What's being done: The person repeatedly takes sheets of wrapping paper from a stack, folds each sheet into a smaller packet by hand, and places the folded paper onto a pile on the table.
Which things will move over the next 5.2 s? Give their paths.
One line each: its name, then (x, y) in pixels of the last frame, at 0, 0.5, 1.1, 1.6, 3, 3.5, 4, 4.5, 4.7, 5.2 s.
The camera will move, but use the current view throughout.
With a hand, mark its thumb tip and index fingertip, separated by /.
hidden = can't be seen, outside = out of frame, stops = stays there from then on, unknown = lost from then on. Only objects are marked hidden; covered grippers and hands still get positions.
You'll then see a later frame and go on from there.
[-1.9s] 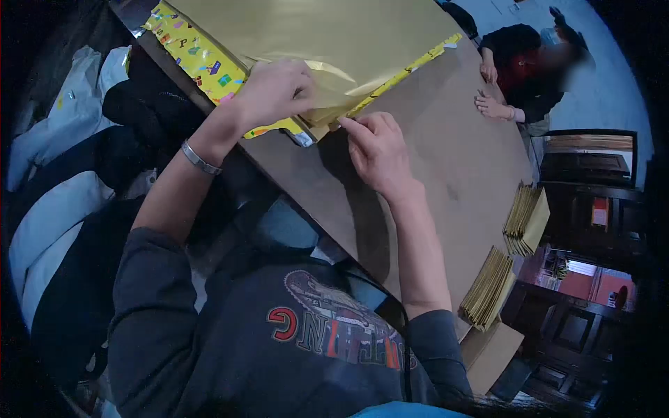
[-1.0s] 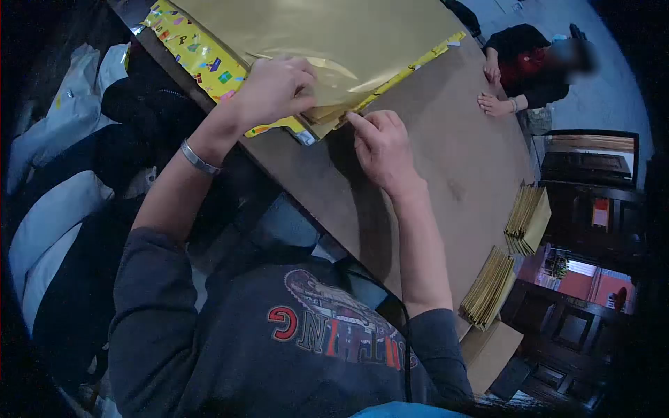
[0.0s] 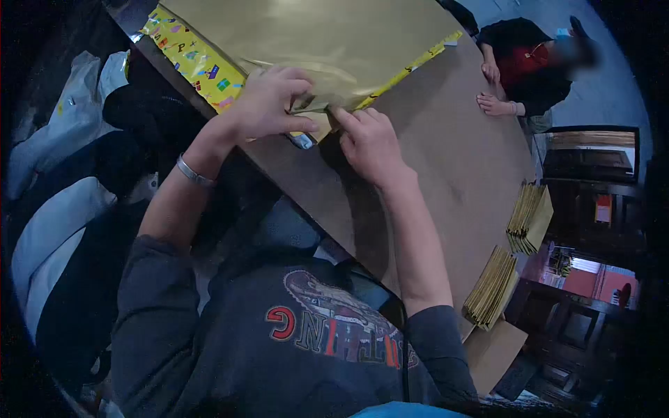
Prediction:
gold wrapping paper sheet: (319, 33) (339, 13) (317, 103) (331, 112) (470, 383) (446, 287) (430, 197) (417, 186) (415, 189) (427, 196)
left hand: (313, 123)/(305, 100) (338, 80)/(340, 73) (385, 297)/(395, 276) (248, 48)/(222, 24) (637, 132)/(603, 128) (488, 111)/(479, 109) (446, 91)/(438, 91) (436, 114)/(416, 105) (414, 144)/(400, 129) (403, 144)/(397, 122)
right hand: (346, 132)/(334, 112) (385, 139)/(388, 116) (429, 150)/(427, 158) (433, 153)/(431, 159) (528, 394)/(530, 383) (536, 324)/(533, 322) (506, 230)/(502, 235) (498, 220)/(496, 228) (497, 217)/(498, 227) (472, 265)/(469, 269)

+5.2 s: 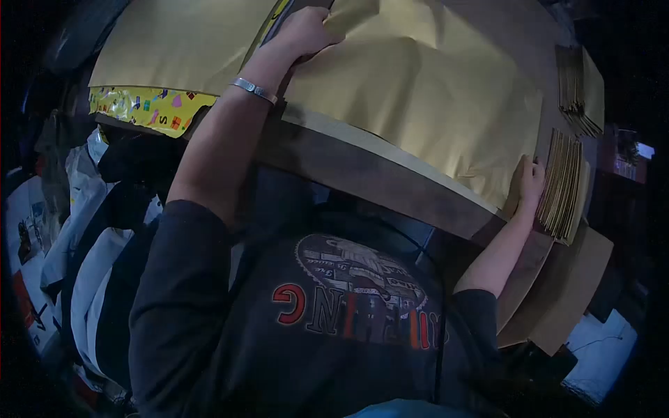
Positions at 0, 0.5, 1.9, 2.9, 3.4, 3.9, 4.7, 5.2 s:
gold wrapping paper sheet: (423, 84) (428, 92) (449, 109) (440, 94) (424, 93) (418, 94) (409, 83) (403, 81)
left hand: (343, 38)/(327, 23) (320, 59)/(321, 48) (313, 65)/(317, 37) (322, 86)/(319, 59) (313, 80)/(308, 59) (300, 75)/(300, 63) (290, 80)/(294, 81) (290, 82)/(293, 75)
right hand: (527, 157)/(526, 163) (522, 156)/(526, 161) (471, 175)/(484, 165) (483, 62)/(490, 53) (482, 99)/(494, 86) (342, 146)/(345, 113) (323, 130)/(323, 105) (302, 116)/(302, 99)

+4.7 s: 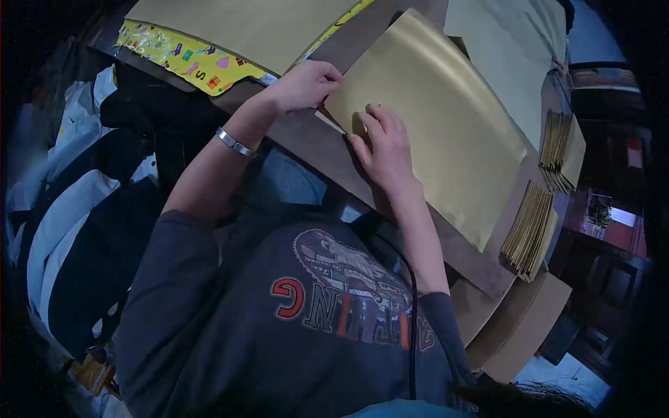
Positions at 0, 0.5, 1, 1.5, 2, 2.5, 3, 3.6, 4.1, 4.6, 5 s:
gold wrapping paper sheet: (439, 120) (434, 117) (435, 119) (434, 120) (433, 119) (434, 120) (434, 120) (436, 123) (433, 126) (450, 143) (453, 144)
left hand: (340, 85)/(340, 87) (337, 87)/(339, 82) (332, 90)/(338, 82) (331, 95)/(338, 85) (332, 97)/(336, 84) (338, 92)/(337, 87) (330, 97)/(333, 94) (327, 98)/(329, 91) stops
right hand: (355, 138)/(363, 117) (341, 121)/(347, 105) (342, 120)/(346, 108) (345, 119)/(345, 110) (343, 122)/(339, 111) (342, 119)/(339, 110) (338, 128)/(343, 110) (358, 143)/(363, 130) (361, 142)/(365, 129) (381, 143)/(388, 126) (455, 185)/(465, 173)

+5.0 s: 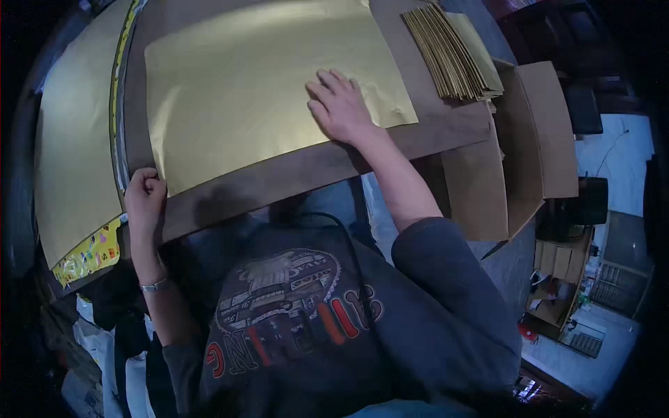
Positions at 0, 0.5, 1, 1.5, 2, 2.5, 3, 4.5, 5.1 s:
gold wrapping paper sheet: (267, 84) (255, 90) (252, 92) (252, 88) (266, 82) (268, 84) (286, 82) (266, 79) (262, 75)
left hand: (157, 181)/(154, 172) (160, 183)/(162, 171) (205, 165)/(196, 154) (210, 193)/(197, 171) (216, 185)/(202, 164) (219, 179)/(205, 151) (219, 179)/(204, 152) (211, 164)/(210, 146) (215, 164)/(217, 136)
right hand: (313, 105)/(311, 85) (313, 109)/(305, 96) (229, 165)/(219, 149) (266, 156)/(260, 139) (390, 109)/(383, 101) (365, 103)/(359, 92) (345, 120)/(345, 107) (268, 31)/(275, 22) (220, 49)/(227, 25)

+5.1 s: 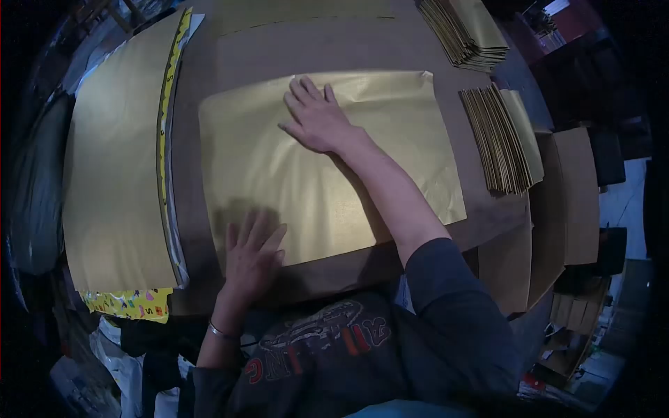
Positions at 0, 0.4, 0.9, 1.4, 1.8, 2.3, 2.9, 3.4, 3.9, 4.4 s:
gold wrapping paper sheet: (329, 167) (321, 165) (329, 163) (326, 163) (328, 163) (322, 165) (326, 163) (318, 159) (316, 162) (304, 182)
left hand: (279, 255)/(282, 228) (279, 256)/(283, 228) (294, 235)/(303, 216) (311, 116)/(306, 90) (243, 112)/(226, 90) (232, 111)/(222, 92) (230, 110)/(204, 94) (393, 118)/(386, 92) (242, 107)/(220, 87) (225, 178)/(209, 153)
right hand: (283, 124)/(289, 92) (389, 76)/(405, 62) (268, 170)/(262, 140) (362, 95)/(370, 75) (359, 85)/(374, 66) (273, 103)/(280, 78) (406, 81)/(420, 69) (406, 81)/(416, 68) (407, 82)/(416, 70) (298, 175)/(298, 141)

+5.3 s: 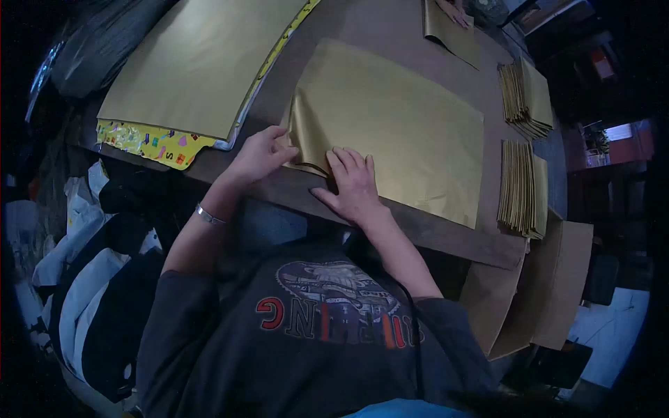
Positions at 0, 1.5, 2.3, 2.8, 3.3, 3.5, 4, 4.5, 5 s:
gold wrapping paper sheet: (392, 131) (525, 56) (514, 52) (501, 52) (505, 81) (484, 79) (443, 70) (429, 140) (376, 173)
left hand: (295, 153)/(284, 132) (341, 23)/(319, 6) outside (345, 115)/outside outside outside outside (314, 51)/(327, 34) (281, 186)/(295, 179)
right hand: (319, 192)/(331, 154) (595, 98)/(585, 87) (595, 128)/(589, 119) (598, 143)/(593, 131) (605, 145)/(600, 130) (583, 129)/(582, 122) (571, 75)/(570, 71) (545, 205)/(552, 192) (428, 250)/(424, 241)

